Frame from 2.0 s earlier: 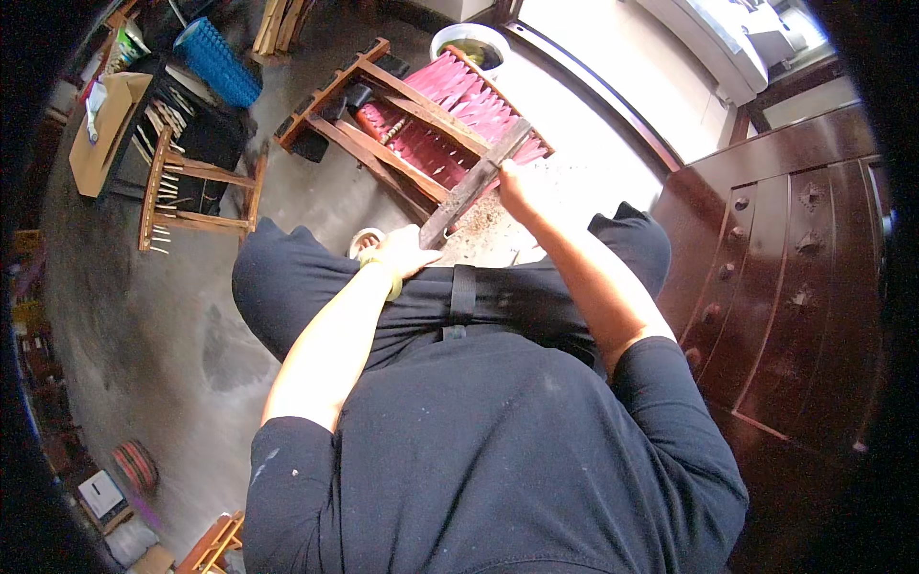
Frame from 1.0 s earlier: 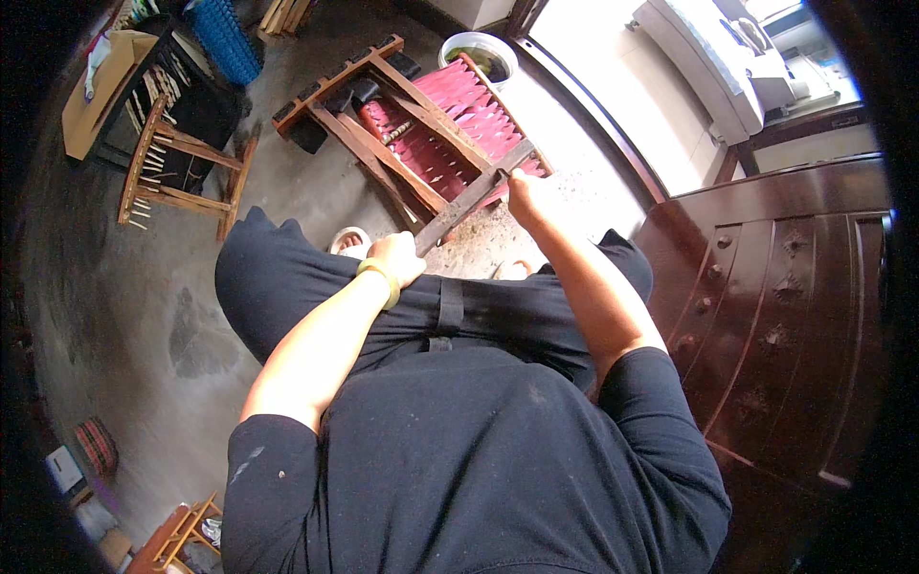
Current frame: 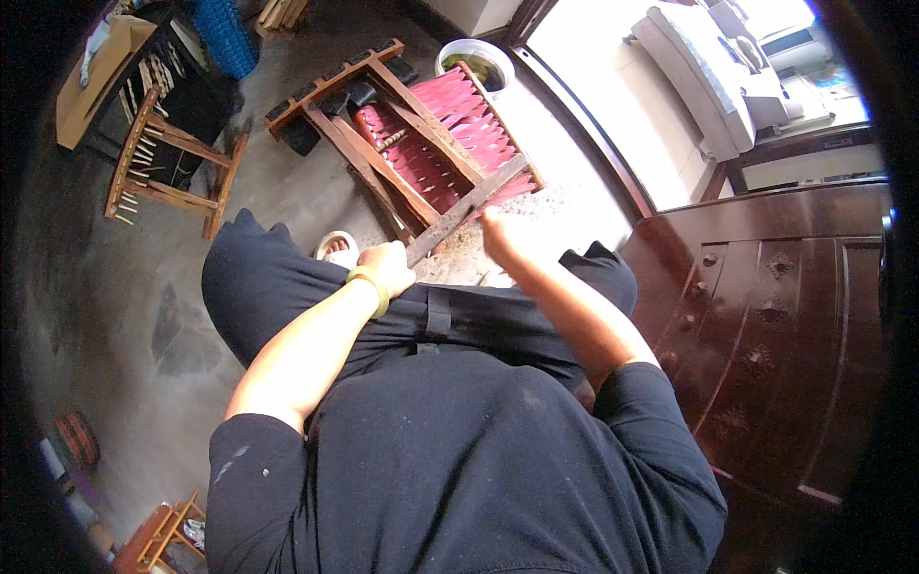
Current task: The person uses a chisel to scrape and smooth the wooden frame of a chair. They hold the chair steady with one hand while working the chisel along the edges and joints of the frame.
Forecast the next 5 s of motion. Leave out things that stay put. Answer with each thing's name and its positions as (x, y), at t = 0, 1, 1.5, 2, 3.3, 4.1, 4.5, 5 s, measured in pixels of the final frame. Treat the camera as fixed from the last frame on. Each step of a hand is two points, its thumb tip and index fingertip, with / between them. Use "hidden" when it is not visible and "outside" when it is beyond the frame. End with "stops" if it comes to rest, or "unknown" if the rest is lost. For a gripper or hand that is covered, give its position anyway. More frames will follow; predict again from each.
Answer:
chisel with black and yellow handle: (487, 214) (482, 211) (499, 192) (459, 226) (449, 234) (481, 218) (442, 252) (436, 259)
right hand: (489, 216)/(492, 232) (489, 218)/(492, 221) (506, 196)/(508, 203) (468, 232)/(471, 232) (453, 245)/(457, 246) (484, 227)/(484, 226) (452, 260)/(455, 258) (449, 269)/(453, 267)

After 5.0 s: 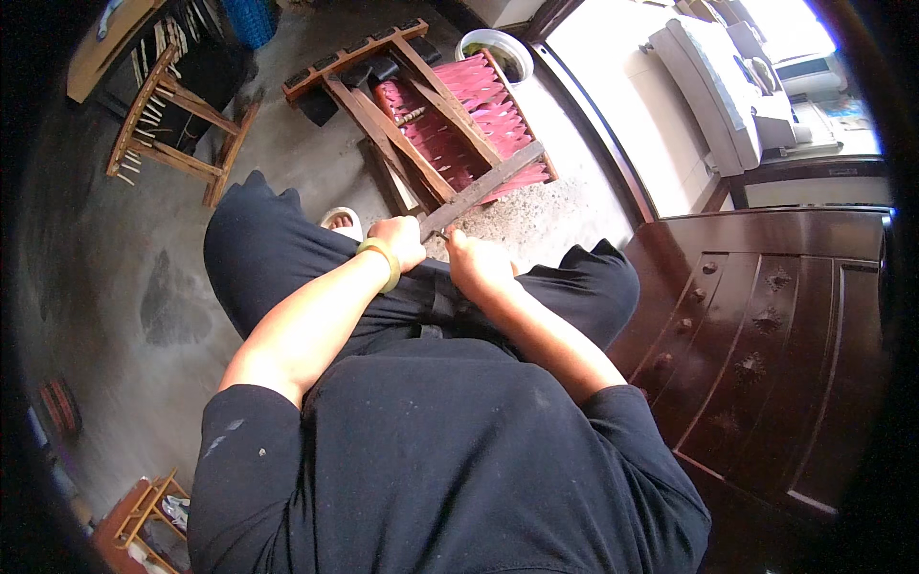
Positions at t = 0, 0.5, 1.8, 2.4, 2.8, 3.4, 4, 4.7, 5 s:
wooden folding chair with red woven seat: (422, 131) (424, 129) (420, 129) (426, 129) (426, 128) (428, 128) (424, 130) (437, 128) (442, 124)
chisel with black and yellow handle: (445, 238) (443, 239) (449, 222) (471, 205) (513, 174) (488, 198) (469, 232) (490, 229) (494, 234)
left hand: (418, 248)/(407, 239) (417, 248)/(407, 239) (414, 246)/(405, 236) (419, 244)/(409, 236) (421, 245)/(411, 236) (420, 245)/(411, 235) (418, 262)/(413, 235) (397, 201)/(406, 168) (408, 179)/(434, 161)
right hand: (458, 249)/(461, 248) (461, 248)/(464, 246) (465, 225)/(469, 226) (475, 207)/(481, 211) (519, 184)/(521, 185) (494, 207)/(496, 208) (469, 241)/(480, 242) (488, 238)/(495, 238) (494, 244)/(500, 245)

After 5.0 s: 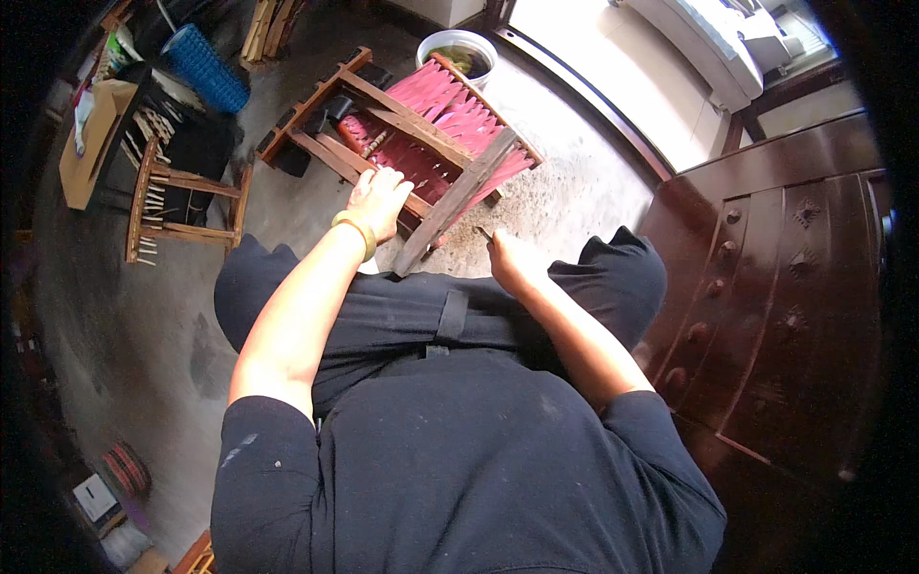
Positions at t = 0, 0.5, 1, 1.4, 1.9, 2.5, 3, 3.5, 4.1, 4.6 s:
wooden folding chair with red woven seat: (404, 146) (408, 147) (414, 150) (421, 140) (428, 138) (432, 144) (423, 154) stops
chisel with black and yellow handle: (490, 238) (486, 238) (493, 235) (516, 224) (528, 214) (534, 218) (528, 211) (528, 205) (500, 176) (507, 173)
left hand: (389, 207)/(409, 183) (382, 209)/(401, 195) (386, 205)/(404, 192) (424, 179)/(428, 161) (449, 162)/(444, 145) (477, 169)/(466, 146) (494, 160)/(464, 137) (498, 162)/(468, 147) (497, 161)/(470, 148) (505, 159)/(471, 150)
right hand: (492, 248)/(500, 247) (485, 244)/(496, 247) (490, 240)/(501, 244) (511, 224)/(519, 230) (522, 210)/(530, 215) (529, 206)/(534, 205) (519, 204)/(524, 199) (523, 167)/(534, 168) (502, 139)/(514, 142) (513, 139)/(520, 139)

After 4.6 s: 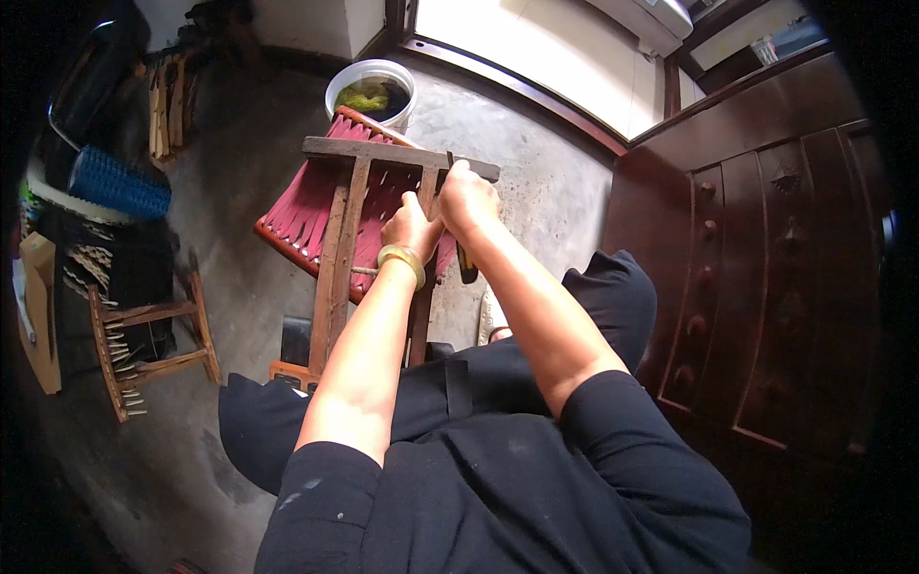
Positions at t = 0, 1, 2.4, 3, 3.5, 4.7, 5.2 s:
chisel with black and yellow handle: (459, 227) (502, 226) (556, 181) (482, 247) (497, 236) (521, 195) (526, 186)
left hand: (453, 211)/(412, 208) (446, 218)/(409, 209) (441, 218)/(404, 211) (444, 218)/(409, 211) (442, 219)/(406, 211) (426, 264)/(385, 232) (384, 273)/(375, 236)
right hand: (456, 186)/(463, 182) (494, 188)/(497, 195) (522, 183)/(525, 180) (457, 224)/(466, 226) (473, 202)/(480, 212) (506, 151)/(508, 165) (511, 145)/(512, 155)

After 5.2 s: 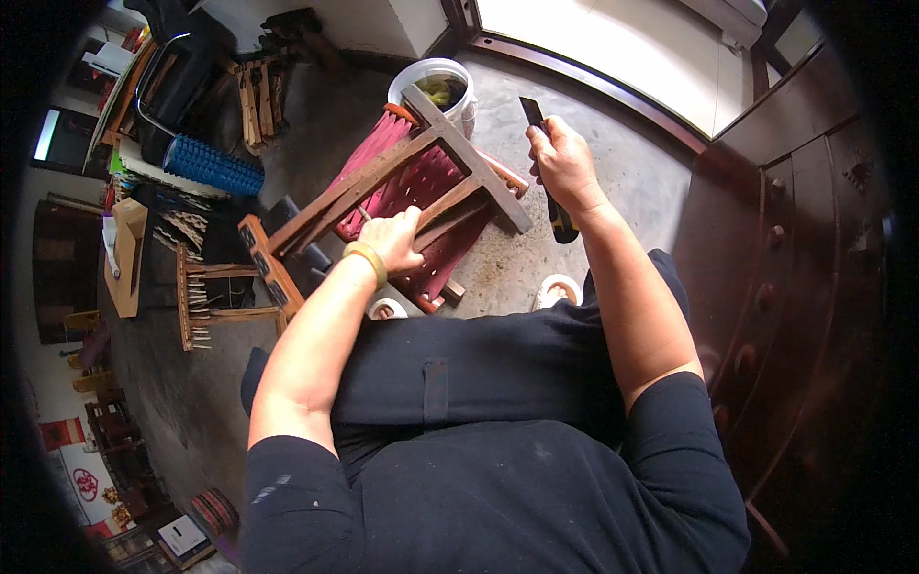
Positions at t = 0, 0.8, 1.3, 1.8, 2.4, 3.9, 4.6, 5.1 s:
chisel with black and yellow handle: (549, 172) (510, 180) (552, 190) (522, 149) (516, 146) (492, 120) (499, 115) (491, 110)
left hand: (417, 252)/(411, 218) (447, 267)/(432, 225) (458, 257)/(443, 229) stops
right hand: (527, 129)/(533, 140) (504, 185)/(519, 183) (508, 198)/(512, 195) (479, 157)/(482, 150) (479, 155)/(484, 148) (452, 125)/(467, 127) (461, 120)/(475, 123) (459, 118)/(471, 118)

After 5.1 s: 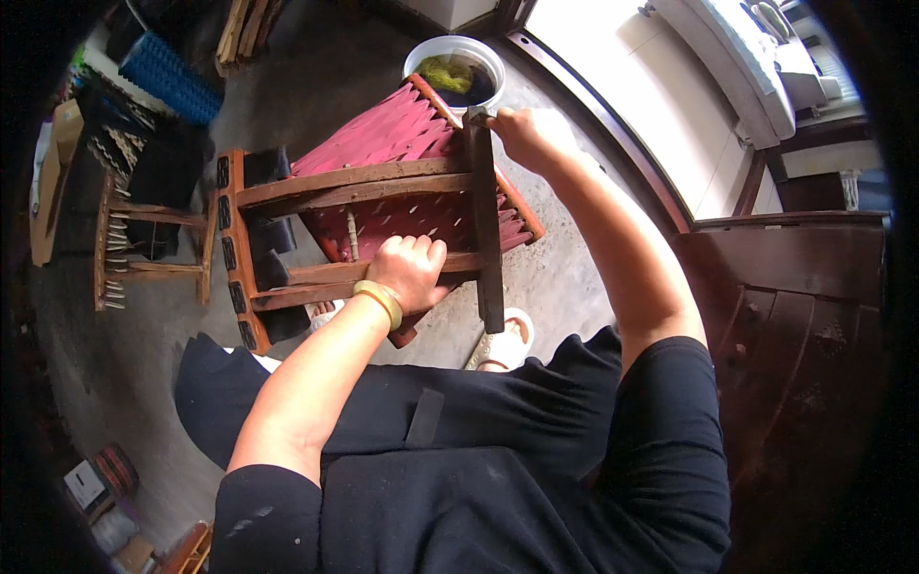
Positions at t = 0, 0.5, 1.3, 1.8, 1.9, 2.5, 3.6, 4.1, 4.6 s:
chisel with black and yellow handle: (534, 139) (541, 169) (541, 158) (543, 178) (534, 197) (527, 155) (538, 194) (537, 176) (544, 183)
right hand: (496, 133)/(506, 137) (500, 152)/(516, 156) (496, 146)/(513, 151) (497, 159)/(516, 165) (496, 179)/(514, 184) (491, 140)/(509, 151) (495, 177)/(517, 184) (493, 157)/(514, 165) (496, 164)/(515, 169)

